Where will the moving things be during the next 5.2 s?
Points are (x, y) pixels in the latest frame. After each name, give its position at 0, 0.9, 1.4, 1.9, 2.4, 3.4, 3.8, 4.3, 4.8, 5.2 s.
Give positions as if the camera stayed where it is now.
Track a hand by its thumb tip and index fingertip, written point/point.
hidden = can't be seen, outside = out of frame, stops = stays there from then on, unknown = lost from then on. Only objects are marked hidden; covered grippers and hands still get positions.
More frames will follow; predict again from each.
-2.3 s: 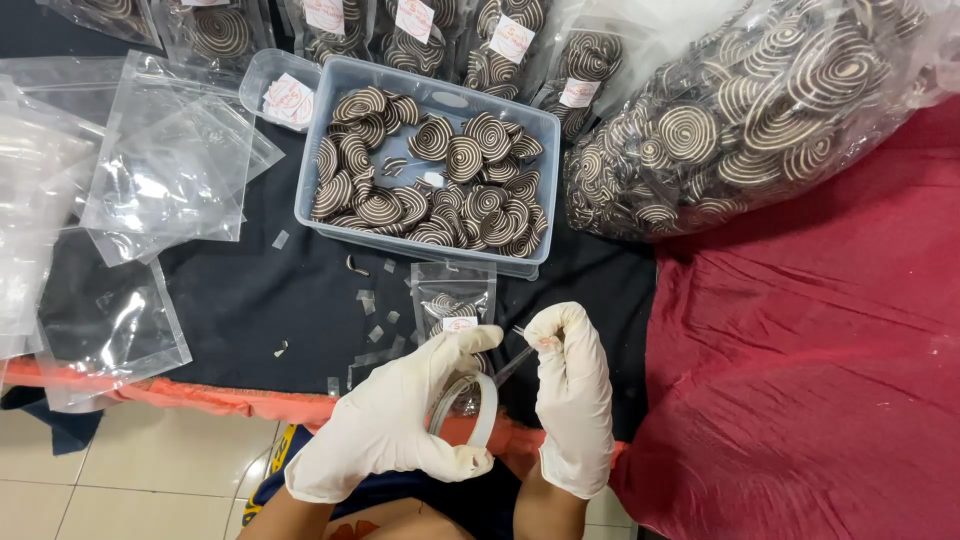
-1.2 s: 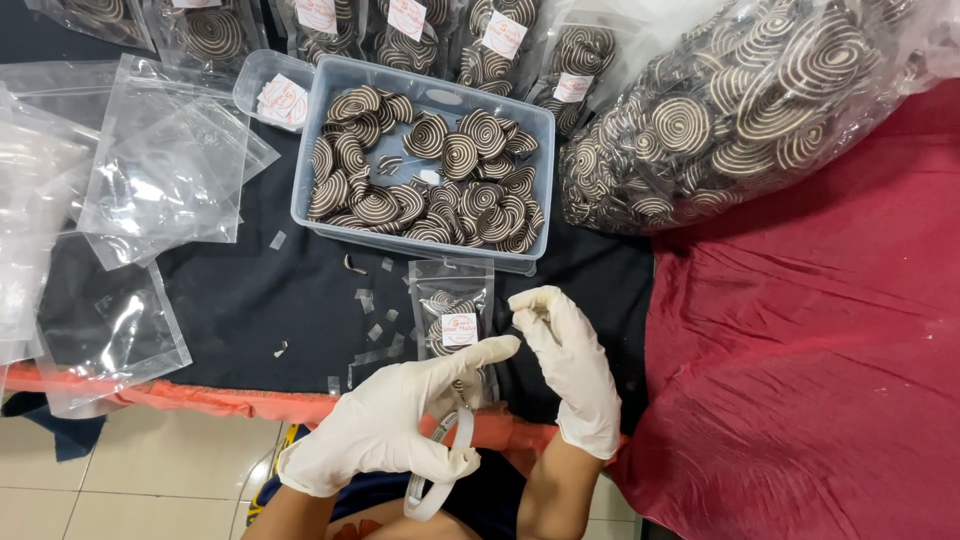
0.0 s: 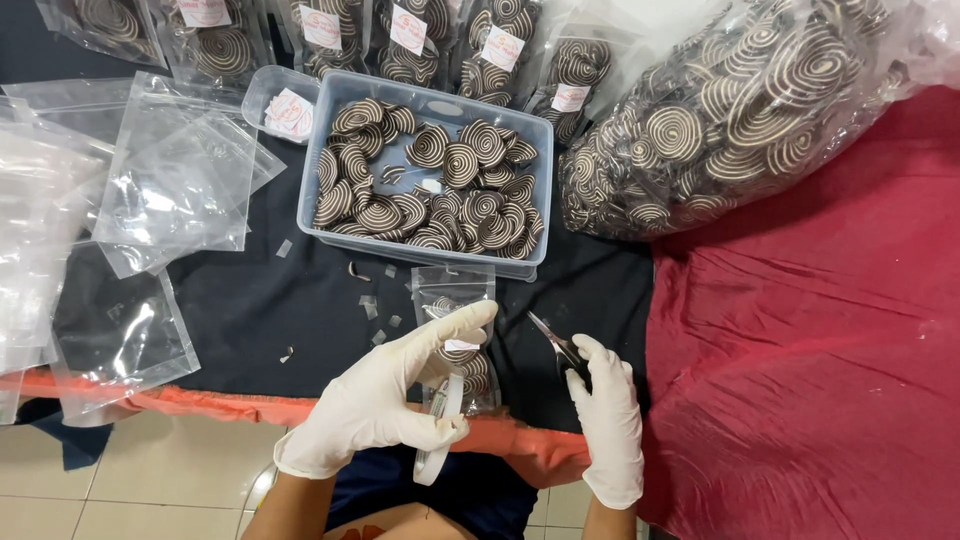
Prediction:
roll of clear tape: (439, 429) (403, 404) (402, 433) (400, 439) (382, 439) (351, 367) (350, 333) stops
black-handled scissors: (564, 351) (502, 413) (497, 429) (491, 424) (479, 423) (565, 372) (560, 398) (556, 420) (498, 438) (563, 366)
strip of clear tape: hidden hidden hidden hidden hidden (503, 319) (491, 345) (493, 379) (456, 321) (459, 327)
left hand: (469, 424)/(489, 312) (429, 410)/(466, 290) (422, 437)/(486, 332) (423, 443)/(493, 354) (410, 439)/(482, 349) (395, 380)/(389, 288) (441, 331)/(460, 307) (472, 356)/(475, 310) (456, 327)/(440, 279) (440, 318)/(408, 261)
right hand: (574, 375)/(576, 339) (503, 449)/(460, 390) (477, 456)/(449, 405) (483, 445)/(452, 403) (469, 462)/(448, 431) (501, 431)/(467, 413) (506, 448)/(468, 430) (516, 475)/(474, 454) (503, 467)/(457, 448) (540, 391)/(554, 343)

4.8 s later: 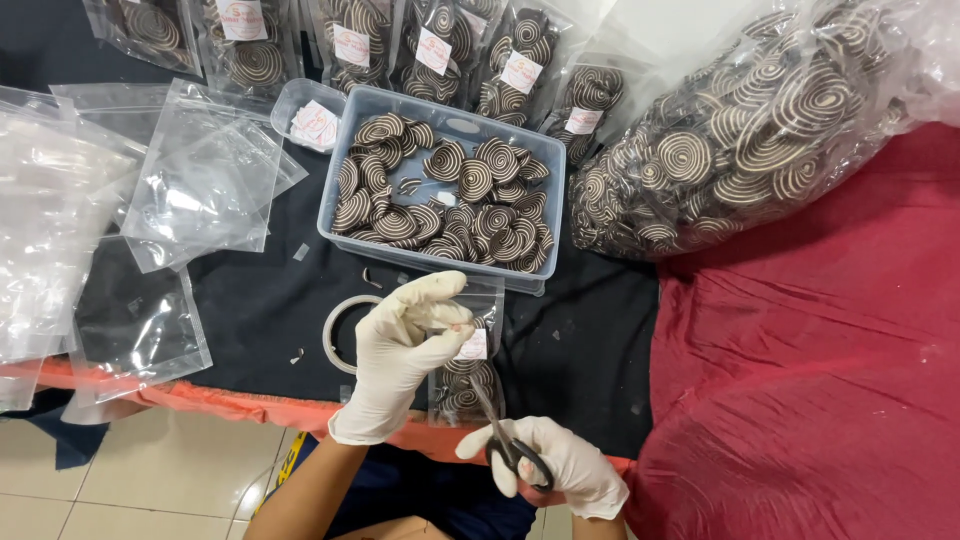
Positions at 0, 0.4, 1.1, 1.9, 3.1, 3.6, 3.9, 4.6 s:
black-handled scissors: (504, 441) (567, 376) (581, 329) stops
left hand: (469, 329)/(455, 282) (455, 318)/(427, 261) (458, 346)/(437, 301) (441, 339)/(420, 316) (437, 344)/(419, 323) (421, 369)/(405, 328) (488, 407)/(457, 338) (495, 413)/(463, 340)
right hand: (510, 467)/(462, 451) (544, 399)/(560, 353) (494, 361)/(501, 325) (495, 344)/(503, 322) (493, 340)/(499, 331) (491, 341)/(496, 333) (490, 341)/(496, 333) (512, 329)/(519, 323)

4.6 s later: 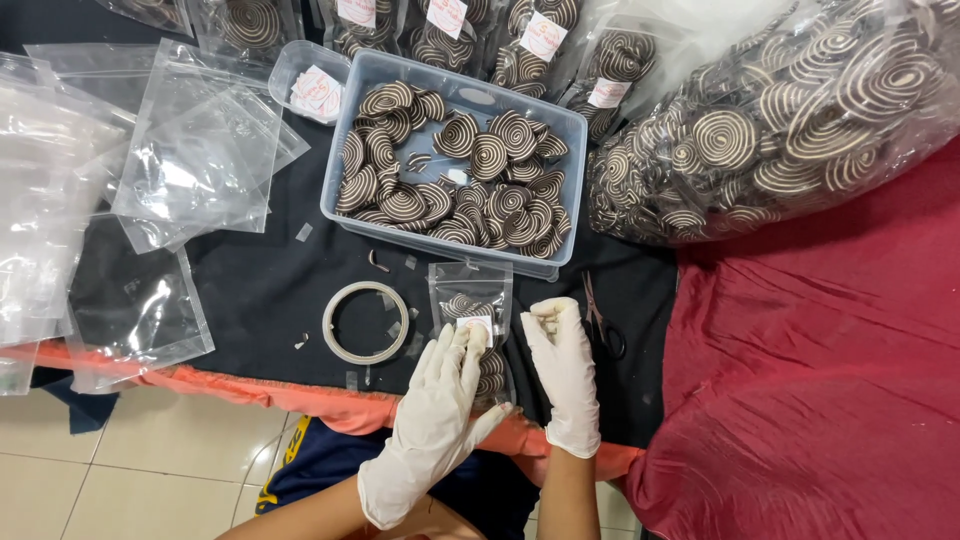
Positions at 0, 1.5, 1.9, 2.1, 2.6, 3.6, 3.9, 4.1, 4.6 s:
labeled pouch of spiral cookies: (471, 336) (514, 347) (521, 351) (516, 358) (523, 377) (516, 369) (520, 355) (511, 358) (508, 359)
left hand: (508, 405)/(477, 331) (480, 328)/(485, 282) (470, 347)/(507, 310) (513, 390)/(512, 323) (505, 394)/(508, 349) (492, 368)/(501, 333) unknown
right hand: (528, 319)/(535, 313) (530, 352)/(529, 326) (542, 356)/(539, 325) (537, 365)/(539, 327) (543, 383)/(545, 351) (534, 373)/(539, 339) (538, 365)/(542, 332) (532, 367)/(535, 335) (529, 368)/(533, 337)

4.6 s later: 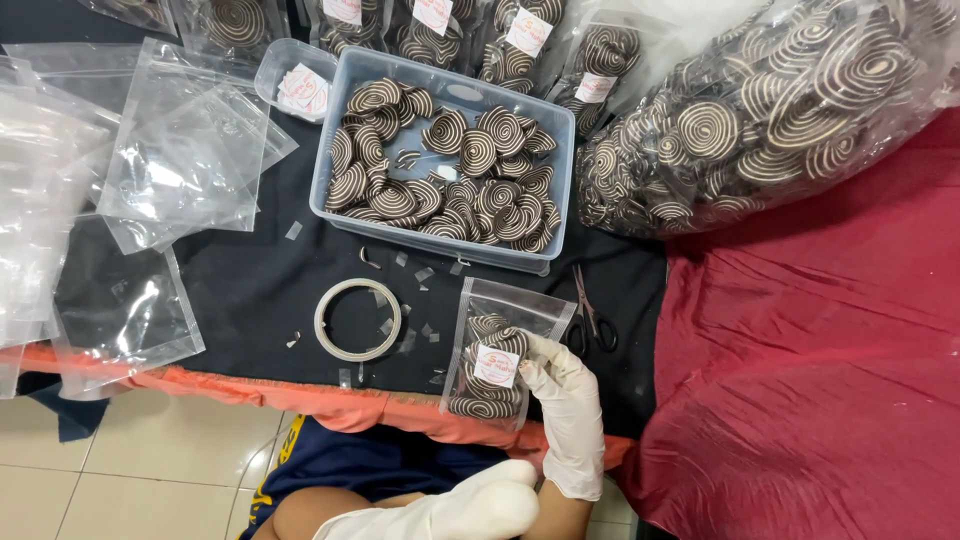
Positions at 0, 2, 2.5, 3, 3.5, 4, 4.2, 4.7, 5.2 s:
labeled pouch of spiral cookies: (499, 355) (489, 360) (486, 361) (509, 350) (490, 326) outside outside outside outside
right hand: (520, 363)/(524, 333) (508, 364)/(510, 333) (507, 365)/(509, 335) (532, 359)/(531, 330) (522, 331)/(526, 304) (483, 377)/(474, 363) (485, 373)/(477, 359) (501, 363)/(494, 350) (511, 383)/(500, 371)

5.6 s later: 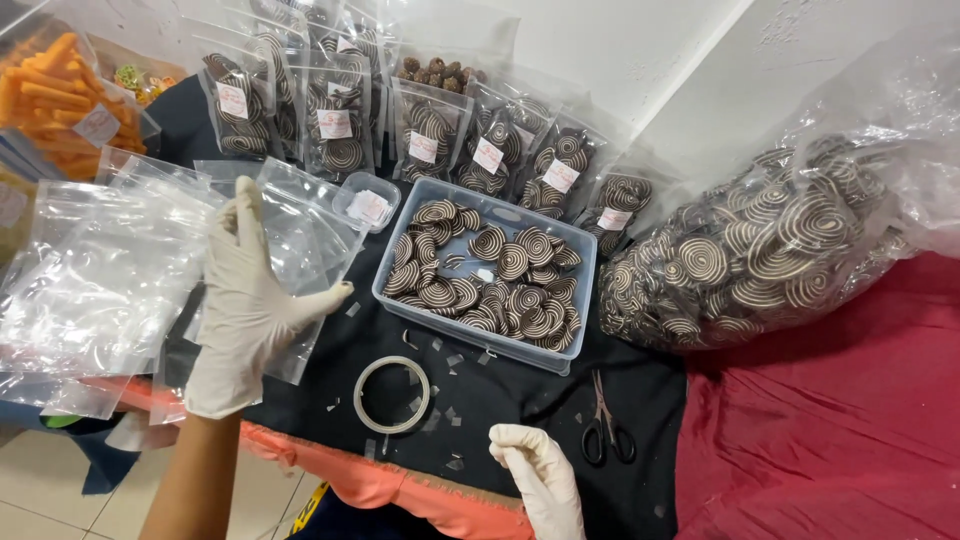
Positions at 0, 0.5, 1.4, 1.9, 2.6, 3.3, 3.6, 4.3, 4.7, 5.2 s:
clear zip pouch: (278, 293) (463, 433) (459, 327) (414, 226) (467, 224) (492, 210) (501, 222) (462, 200) (479, 225) (498, 237)
spiral cookie: hidden hidden hidden hidden (560, 263) (575, 222) hidden hidden hidden hidden
spiral cookie: hidden hidden hidden hidden hidden hidden hidden (519, 302) (551, 253) (537, 235)
left hand: (349, 291)/(232, 180) (458, 527)/(490, 351) (527, 415)/(574, 328) (469, 238)/(470, 211) (505, 261)/(517, 176) (538, 270)/(534, 131) (555, 304)/(566, 163) (509, 249)/(506, 124) (518, 269)/(520, 150) (527, 301)/(555, 164)
right hand: (507, 451)/(497, 436) (504, 438)/(522, 391) (525, 396)/(506, 352) (559, 318)/(557, 271) (569, 263)/(566, 257) (598, 217)/(585, 197) (511, 252)/(529, 206) (529, 301)/(529, 291) (566, 255)/(560, 237) (561, 238)/(571, 223)

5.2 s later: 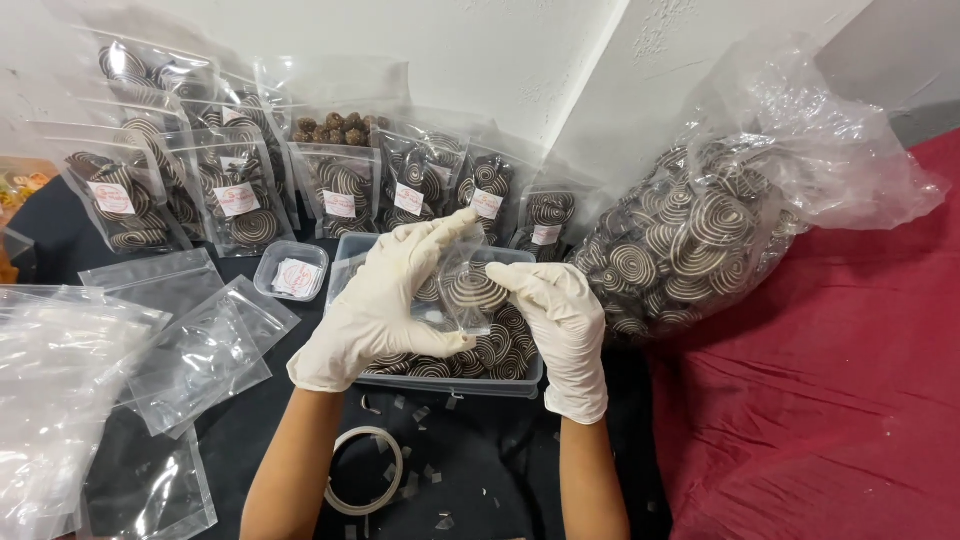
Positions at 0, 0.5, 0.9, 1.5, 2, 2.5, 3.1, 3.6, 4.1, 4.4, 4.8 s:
clear zip pouch: (435, 293) (430, 288) (416, 281) (410, 282) (417, 296) (420, 317) (442, 297) (469, 290) (466, 292) (406, 256) (387, 268)
spiral cookie: hidden hidden hidden (486, 289) (524, 257) (500, 282) (469, 296) hidden hidden hidden hidden
left hand: (478, 355)/(474, 211) (476, 361)/(489, 228) (460, 330)/(454, 207) (445, 323)/(439, 208) (463, 333)/(452, 216) (479, 365)/(487, 223) (495, 368)/(489, 210) (499, 375)/(492, 211) (506, 363)/(499, 226) (445, 290)/(424, 198) (422, 308)/(408, 206)
right hand: (497, 284)/(503, 269) (510, 342)/(463, 311) (518, 308)/(505, 277) (486, 290)/(486, 279) (541, 258)/(547, 243) (515, 280)/(518, 260) (506, 327)/(480, 290) (502, 313)/(488, 301) (492, 309)/(505, 264) (492, 271)/(487, 241) (512, 265)/(512, 252)

